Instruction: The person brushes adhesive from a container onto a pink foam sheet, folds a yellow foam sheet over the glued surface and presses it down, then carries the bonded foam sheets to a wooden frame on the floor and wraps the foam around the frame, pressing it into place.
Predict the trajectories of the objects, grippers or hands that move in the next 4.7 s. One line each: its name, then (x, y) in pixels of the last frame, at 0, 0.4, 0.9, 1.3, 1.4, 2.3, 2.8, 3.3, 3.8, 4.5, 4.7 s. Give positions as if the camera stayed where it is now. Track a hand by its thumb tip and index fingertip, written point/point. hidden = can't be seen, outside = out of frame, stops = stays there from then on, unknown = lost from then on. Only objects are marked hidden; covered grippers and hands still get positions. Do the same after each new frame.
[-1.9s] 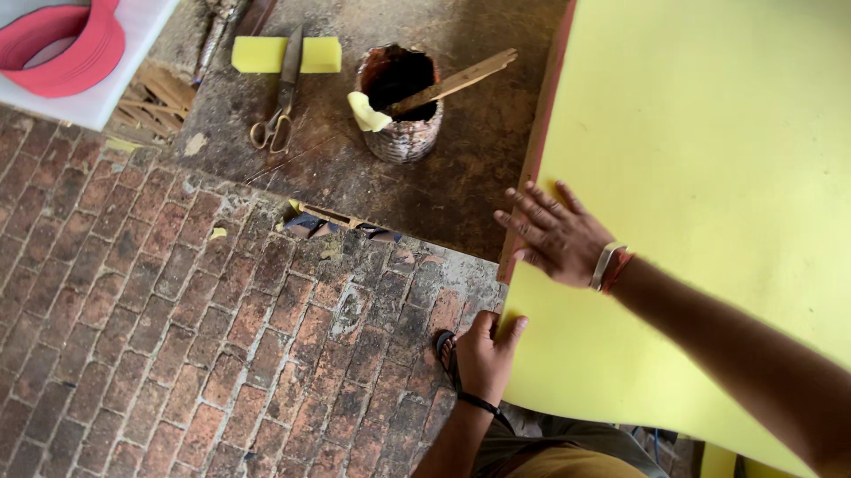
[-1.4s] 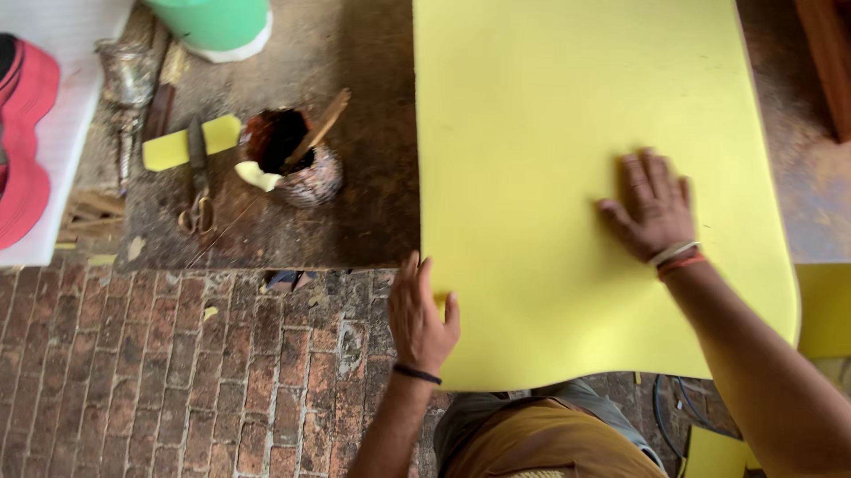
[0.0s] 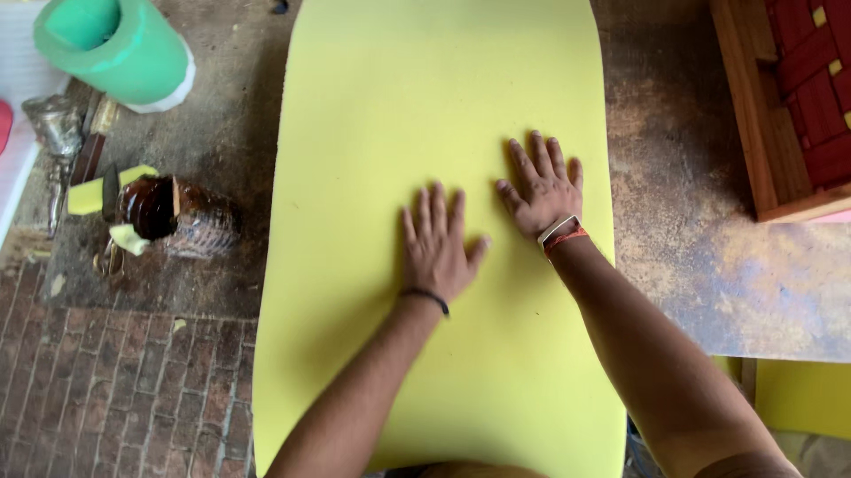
left hand: (486, 236)/(455, 188) (543, 386)/(531, 328) (372, 330)/(352, 280) (343, 326)/(322, 286) (358, 331)/(331, 288) (515, 283)/(500, 228) (366, 251)/(336, 213) (347, 226)/(321, 177) (354, 236)/(332, 187) (392, 314)/(372, 264) (388, 309)/(368, 258)
right hand: (498, 183)/(514, 139) (507, 188)/(519, 147) (527, 331)/(564, 293) (499, 349)/(530, 312) (497, 350)/(529, 313) (538, 262)/(590, 216) (536, 242)/(583, 197) (422, 283)/(453, 222) (384, 287)/(415, 231) (388, 337)/(415, 289) (397, 348)/(424, 292)

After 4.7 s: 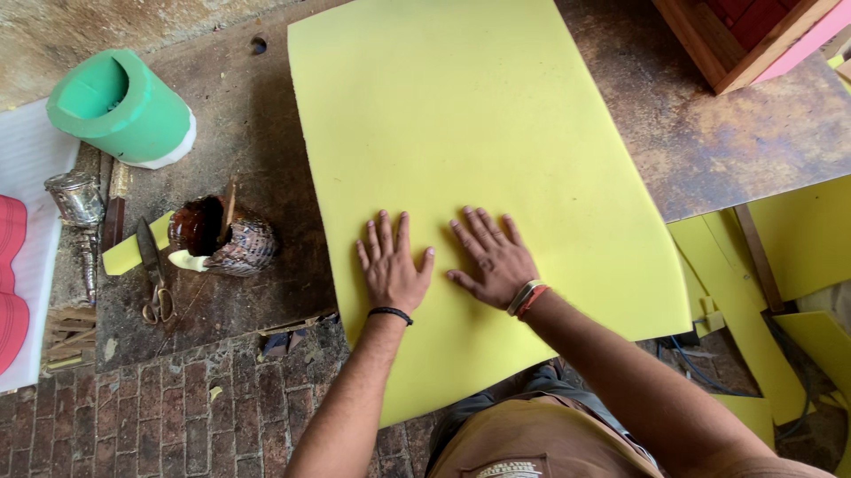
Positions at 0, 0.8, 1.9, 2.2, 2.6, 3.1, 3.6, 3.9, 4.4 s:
wooden frame topped with pink foam: (745, 37) (745, 37) (745, 37) (745, 37) (745, 37) outside outside outside outside
left hand: (430, 249)/(400, 211) (413, 244)/(376, 218) (534, 196)/(509, 153) (522, 174)/(495, 136) (562, 148)/(519, 119) (556, 151)/(513, 122) (559, 146)/(517, 118) (565, 143)/(523, 114) (654, 137)/(663, 130)
right hand: (451, 273)/(459, 219) (543, 243)/(559, 193) (581, 255)/(593, 214) (595, 245)/(593, 229) (684, 99)/(661, 111) outside outside outside outside

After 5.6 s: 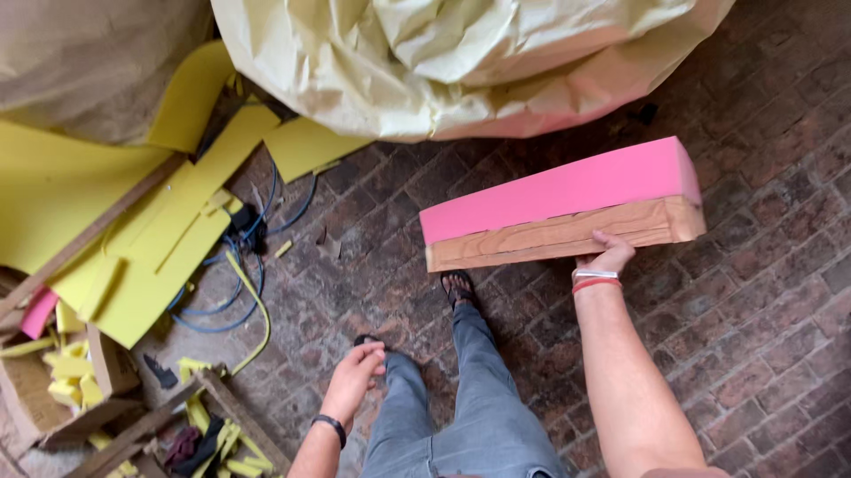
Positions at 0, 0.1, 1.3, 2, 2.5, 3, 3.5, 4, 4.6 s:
wooden frame topped with pink foam: (561, 208) (557, 202) (568, 247) (403, 275) hidden hidden hidden hidden hidden
left hand: (379, 353)/(383, 347) (387, 352)/(389, 344) (370, 391)/(363, 381) outside outside outside outside outside outside
right hand: (604, 229)/(607, 219) (601, 223)/(600, 215) (430, 216)/(429, 212) (216, 344)/(224, 339) (83, 466)/(98, 457) outside outside outside outside

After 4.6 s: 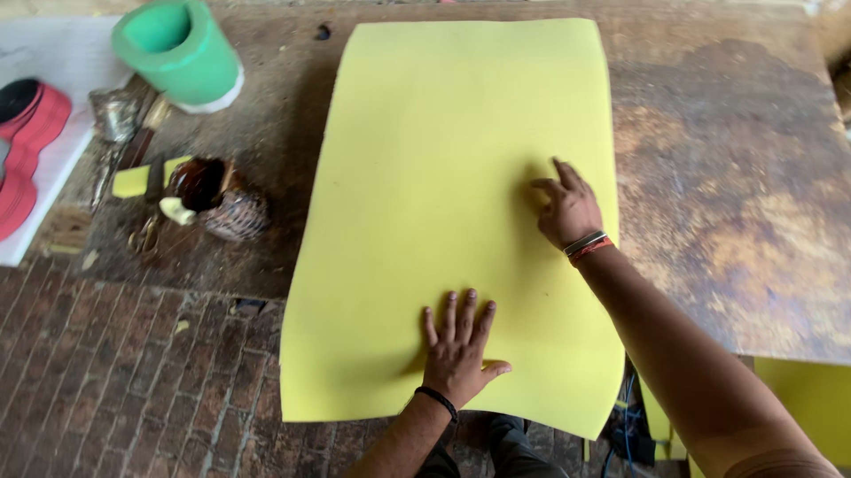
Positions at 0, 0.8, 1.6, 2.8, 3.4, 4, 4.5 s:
large yellow foam sheet: (459, 212) (471, 193) (543, 256) (583, 244) (519, 228) (543, 163) (531, 97)
left hand: (509, 368)/(488, 302) (397, 283)/(345, 267) (468, 182)/(474, 147) (490, 254)/(467, 213) (382, 289)/(340, 270) (351, 157)/(379, 182) outside
right hand: (548, 204)/(534, 182) (321, 174)/(324, 160) (564, 74)/(579, 90) (745, 207)/(765, 230) (661, 273)/(678, 284) (827, 268)/(804, 252) (661, 61)/(731, 1)

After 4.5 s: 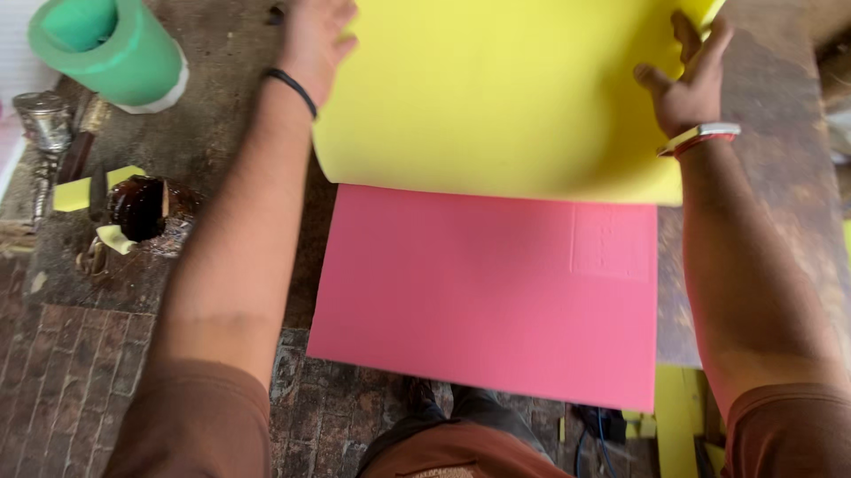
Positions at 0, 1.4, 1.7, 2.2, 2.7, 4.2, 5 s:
wooden glue stick: (165, 199) (165, 199) (165, 199) (168, 194) (236, 191) (287, 257) (412, 236)
crusty glue container: (146, 215) (146, 215) (146, 215) (195, 214) (221, 216) (226, 234) (211, 243)
left hand: outside (255, 217)/(268, 217) (122, 236)/(152, 250) (188, 226)/(200, 250) (220, 225)/(230, 256) (226, 248)/(240, 274) (226, 284)/(237, 318)
right hand: (633, 64)/outside (347, 206)/(343, 185) (181, 258)/(183, 241) (211, 195)/(225, 183) (270, 198)/(286, 198) (320, 317)/(330, 302) (460, 281)/(470, 278)

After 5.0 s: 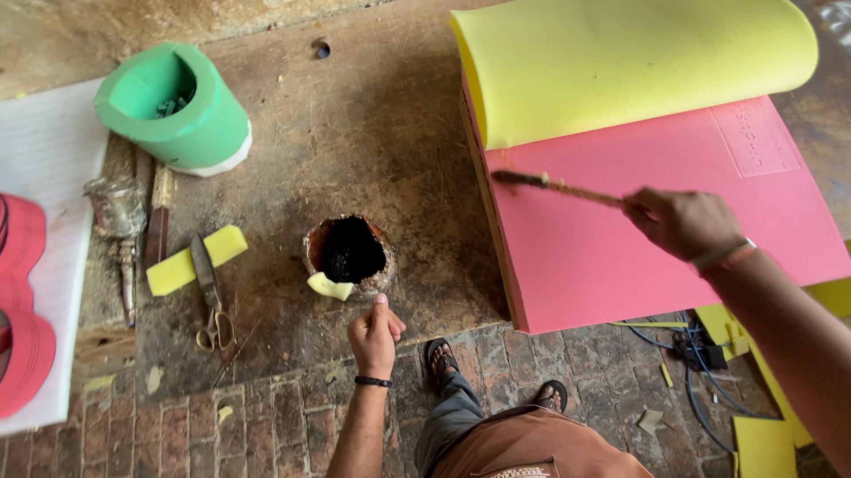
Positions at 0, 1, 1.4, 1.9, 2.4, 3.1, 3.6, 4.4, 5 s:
wooden glue stick: (561, 189) (622, 343) (633, 343) (788, 334) outside outside (841, 195) (829, 292) outside
left hand: (377, 298)/(395, 331) (455, 296)/(472, 330) (503, 289)/(513, 324) (571, 283)/(569, 317) (597, 297)/(592, 329) (613, 227)/(595, 197) (640, 225)/(593, 162) (627, 229)/(581, 169) (624, 228)/(581, 167)
right hand: (628, 212)/(630, 210) (685, 354)/(693, 352) (696, 393)/(690, 378) (790, 400)/(782, 388) outside outside (835, 249)/outside (831, 364)/(844, 353) outside

